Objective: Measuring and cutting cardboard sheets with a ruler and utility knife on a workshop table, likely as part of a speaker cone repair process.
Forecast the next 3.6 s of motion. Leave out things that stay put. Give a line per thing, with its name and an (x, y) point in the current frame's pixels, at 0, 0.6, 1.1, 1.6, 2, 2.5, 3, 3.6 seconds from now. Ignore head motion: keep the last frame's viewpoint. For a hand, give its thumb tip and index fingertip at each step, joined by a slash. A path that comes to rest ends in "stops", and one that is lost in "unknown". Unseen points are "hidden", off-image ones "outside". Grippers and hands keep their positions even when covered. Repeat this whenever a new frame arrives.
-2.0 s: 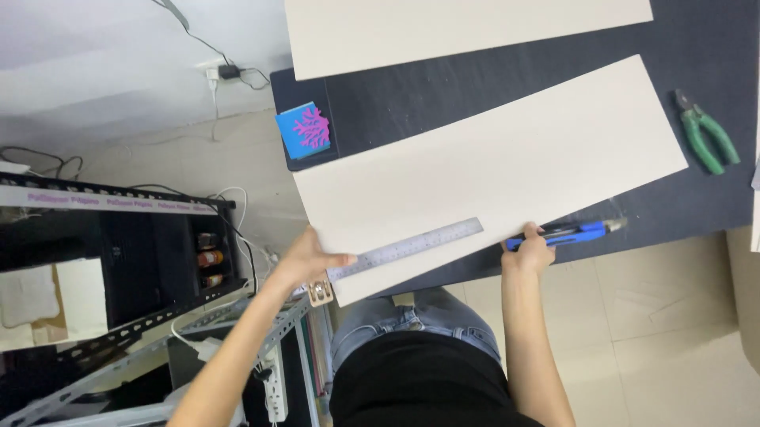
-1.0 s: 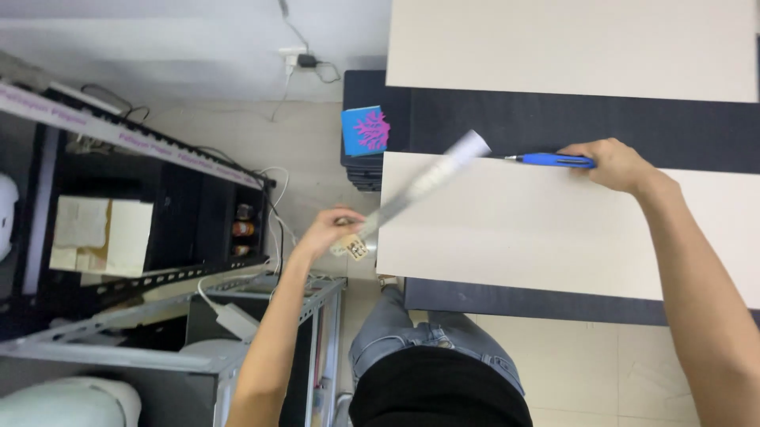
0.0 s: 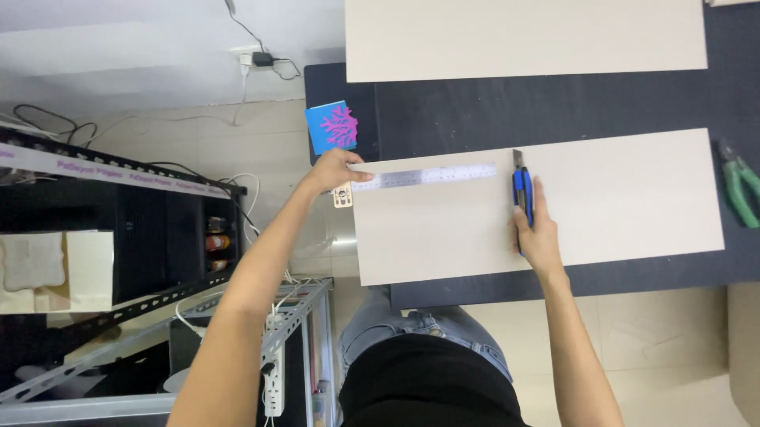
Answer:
short steel ruler with wooden tag: (422, 177) (421, 181) (428, 226) (431, 254) (432, 254) (424, 253) (391, 123) (423, 89)
blue utility knife: (522, 197) (508, 205) (549, 214) (524, 261) (521, 287) (744, 212) outside (738, 36)
long beige cardboard sheet: (537, 208) (538, 207) (538, 207) (538, 207) (538, 207) (522, 209) (506, 79) (508, 6)
left hand: (373, 179)/(368, 170) (375, 178)/(365, 168) (386, 228)/(348, 178) (384, 255)/(355, 219) (383, 257)/(360, 228) (377, 254)/(361, 225) (340, 118)/(327, 92) (375, 86)/(360, 67)
right hand: (520, 211)/(533, 186) (512, 226)/(508, 195) (545, 222)/(572, 201) (526, 294)/(530, 260) (525, 318)/(519, 284) (704, 216)/(717, 233) (726, 89)/(750, 87) (695, 45)/(712, 47)

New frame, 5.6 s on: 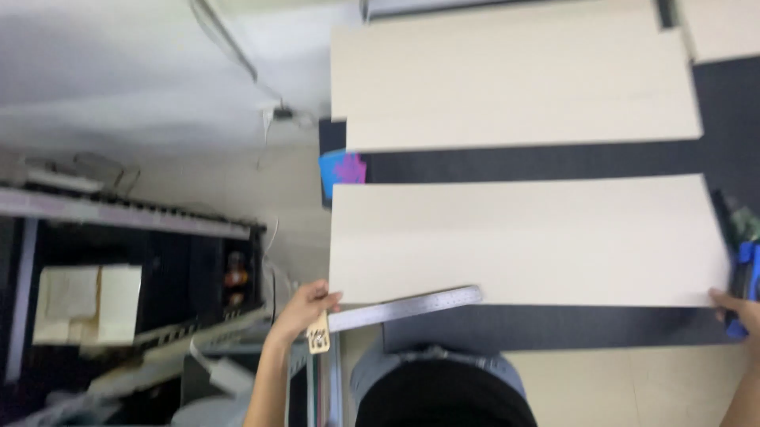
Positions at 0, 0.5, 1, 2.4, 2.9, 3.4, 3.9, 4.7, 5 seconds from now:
short steel ruler with wooden tag: (404, 308) (394, 245) (405, 219) (410, 298) (408, 297) (409, 325) (399, 358) (397, 257) (407, 241)
blue utility knife: (745, 282) (638, 265) (572, 240) (519, 266) (487, 326) (580, 345) (655, 335) (518, 194) (542, 255)
long beige cardboard sheet: (525, 242) (520, 257) (520, 257) (520, 257) (520, 257) (509, 269) (567, 247) (517, 289) (517, 289)
left hand: (341, 298)/(341, 299) (339, 246)/(328, 231) (354, 218)/(351, 198) (363, 294)/(332, 242) (360, 294)/(338, 248) (361, 326)/(351, 296) (332, 353)/(330, 306) (343, 276)/(332, 243) (352, 252)/(341, 210)
right hand: (705, 292)/(725, 294) (623, 263)/(630, 269) (562, 255)/(581, 231) (515, 277)/(535, 255) (496, 362)/(491, 326) (550, 331)/(559, 336) (616, 314)/(643, 317) (518, 219)/(516, 208) (535, 263)/(549, 248)

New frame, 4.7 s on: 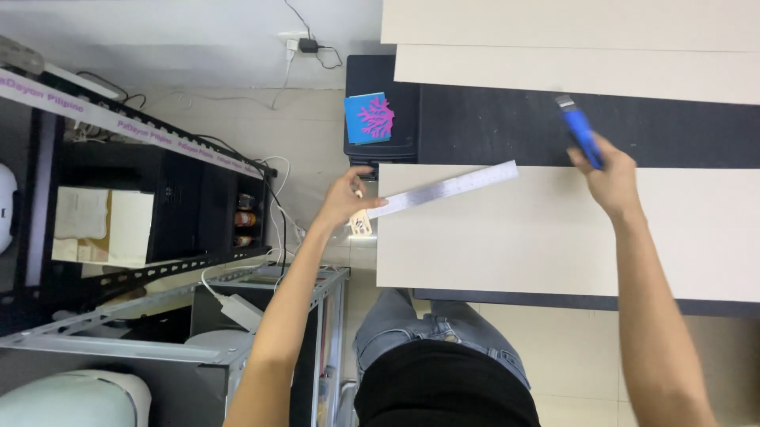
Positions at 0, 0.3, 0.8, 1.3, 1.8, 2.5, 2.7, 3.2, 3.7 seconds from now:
short steel ruler with wooden tag: (442, 190) (450, 178) (452, 183) (449, 184) (455, 262) (450, 260) (450, 264) (444, 263) (439, 56)
blue utility knife: (582, 134) (594, 200) (536, 206) (565, 228) (582, 222) (542, 306) (562, 319) outside outside
long beige cardboard sheet: (582, 231) (582, 231) (582, 231) (582, 231) (582, 231) (582, 231) (582, 231) (579, 231) outside
left hand: (385, 203)/(373, 171) (392, 183)/(383, 139) (399, 180)/(395, 151) (396, 180)/(393, 152) (410, 256)/(383, 200) (402, 256)/(383, 218) (401, 256)/(389, 230) (397, 256)/(389, 227) (390, 50)/(379, 25)
right hand: (576, 161)/(576, 149) (586, 208)/(603, 194) (540, 239)/(544, 204) (563, 239)/(571, 212) (574, 235)/(603, 216) (541, 336)/(537, 300) (571, 337)/(572, 310) (751, 272)/(757, 278) outside

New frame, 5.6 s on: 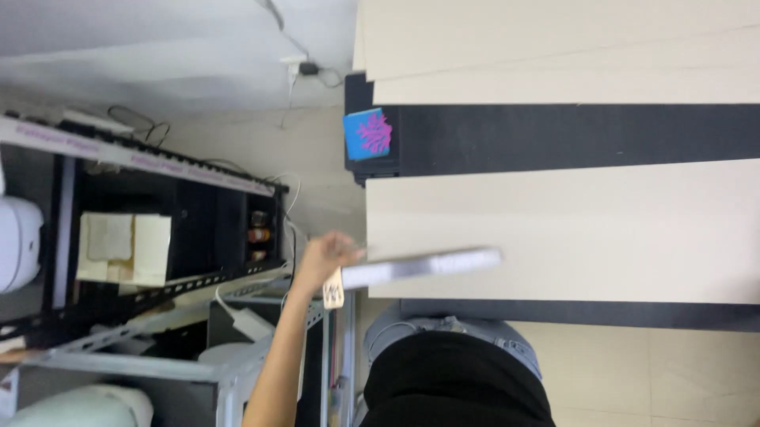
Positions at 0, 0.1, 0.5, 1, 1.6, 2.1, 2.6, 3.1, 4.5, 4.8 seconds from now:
short steel ruler with wooden tag: (420, 266) (423, 236) (438, 194) (439, 196) (435, 195) (437, 234) (437, 277) (436, 274) (333, 180) (379, 202)
blue utility knife: hidden hidden (578, 227) (524, 216) (515, 218) (561, 238) (538, 282) (524, 320) outside (518, 181)
long beige cardboard sheet: hidden (563, 236) (552, 235) (552, 235) (552, 235) (552, 235) (552, 235) (552, 235) (627, 229) (564, 260)
left hand: (363, 252)/(354, 246) (363, 224)/(353, 220) (378, 204)/(376, 174) (386, 199)/(385, 190) (386, 197)/(376, 193) (389, 234)/(365, 177) (388, 274)/(364, 221) (386, 271)/(369, 231) (298, 230)/(287, 220) (330, 243)/(320, 220)

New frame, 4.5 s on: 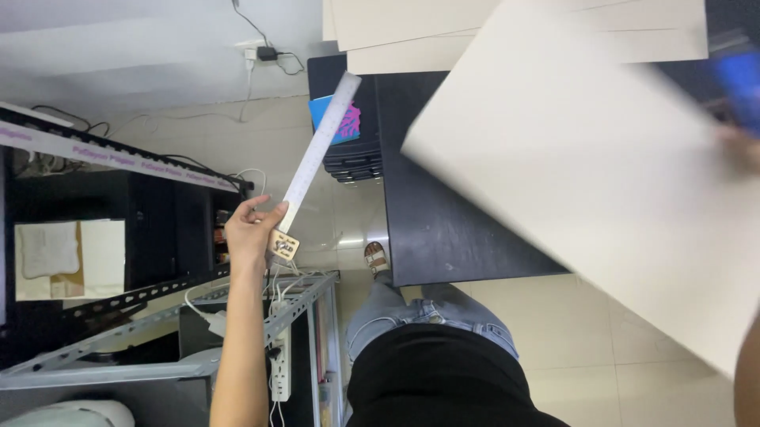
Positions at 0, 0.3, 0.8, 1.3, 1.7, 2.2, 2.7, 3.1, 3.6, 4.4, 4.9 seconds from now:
short steel ruler with wooden tag: (317, 152) (365, 173) (412, 182) (413, 185) (411, 183) (414, 199) (428, 258) (426, 258) (426, 260) (390, 115) (393, 103)
blue utility knife: (739, 85) (498, 142) (524, 200) (495, 193) (495, 194) (546, 207) (534, 214) (512, 268) (551, 280) outside (729, 31)
long beige cardboard sheet: (600, 178) (548, 212) (528, 205) (529, 203) (529, 203) (529, 203) (529, 203) (529, 203) (529, 203) (514, 78) outside
left hand: (285, 206)/(271, 198) (319, 218)/(305, 197) (359, 192)/(350, 162) (362, 190)/(358, 184) (360, 190)/(355, 185) (368, 207)/(332, 160) (382, 259)/(353, 217) (380, 260)/(348, 220) (376, 263)/(359, 232) (339, 111)/(328, 82) (341, 64)/(338, 76)
right hand: (676, 142)/(671, 115) (517, 154)/(505, 142) (521, 209)/(537, 189) (503, 222)/(503, 188) (505, 222)/(497, 191) (540, 213)/(566, 191) (531, 227)/(550, 203) (520, 300)/(516, 269) (563, 297)/(561, 289) (737, 79)/outside (689, 44)/(707, 54)

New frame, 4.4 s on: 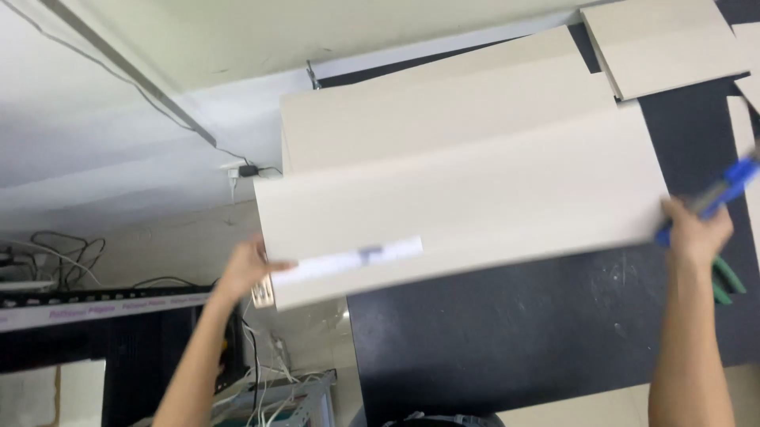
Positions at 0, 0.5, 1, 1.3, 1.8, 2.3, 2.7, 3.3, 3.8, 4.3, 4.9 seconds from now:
short steel ruler with wooden tag: (347, 260) (352, 240) (340, 165) (335, 246) (372, 395) (352, 296) (383, 286) (384, 292) (386, 289) (399, 369) (399, 368)
blue utility knife: (716, 197) (651, 144) (668, 153) (724, 197) (745, 311) (639, 279) (547, 293) (459, 308) (486, 325) (514, 323) (480, 385)
long beige cardboard sheet: (463, 204) (434, 126) stops
long beige cardboard sheet: hidden hidden (488, 183) (489, 214) (490, 312) (513, 304) (498, 313) stops
left hand: (295, 268)/(285, 237) (298, 217)/(299, 221) (299, 199)/(297, 212) (289, 262)/(276, 283) (311, 390)/(311, 407) (313, 333)/(305, 312) (329, 305)/(323, 272) (335, 300)/(332, 267) (336, 297)/(329, 269) (353, 375)/(314, 311) (350, 374)/(320, 324)
right hand: (665, 198)/(689, 195) (619, 155)/(638, 162) (627, 167)/(653, 170) (680, 220)/(693, 216) (687, 319)/(709, 325) (619, 286)/(629, 294) (541, 299)/(539, 309) (468, 342)/(464, 306) (488, 337)/(486, 304) (510, 329)/(531, 307) (492, 425)/(486, 386)

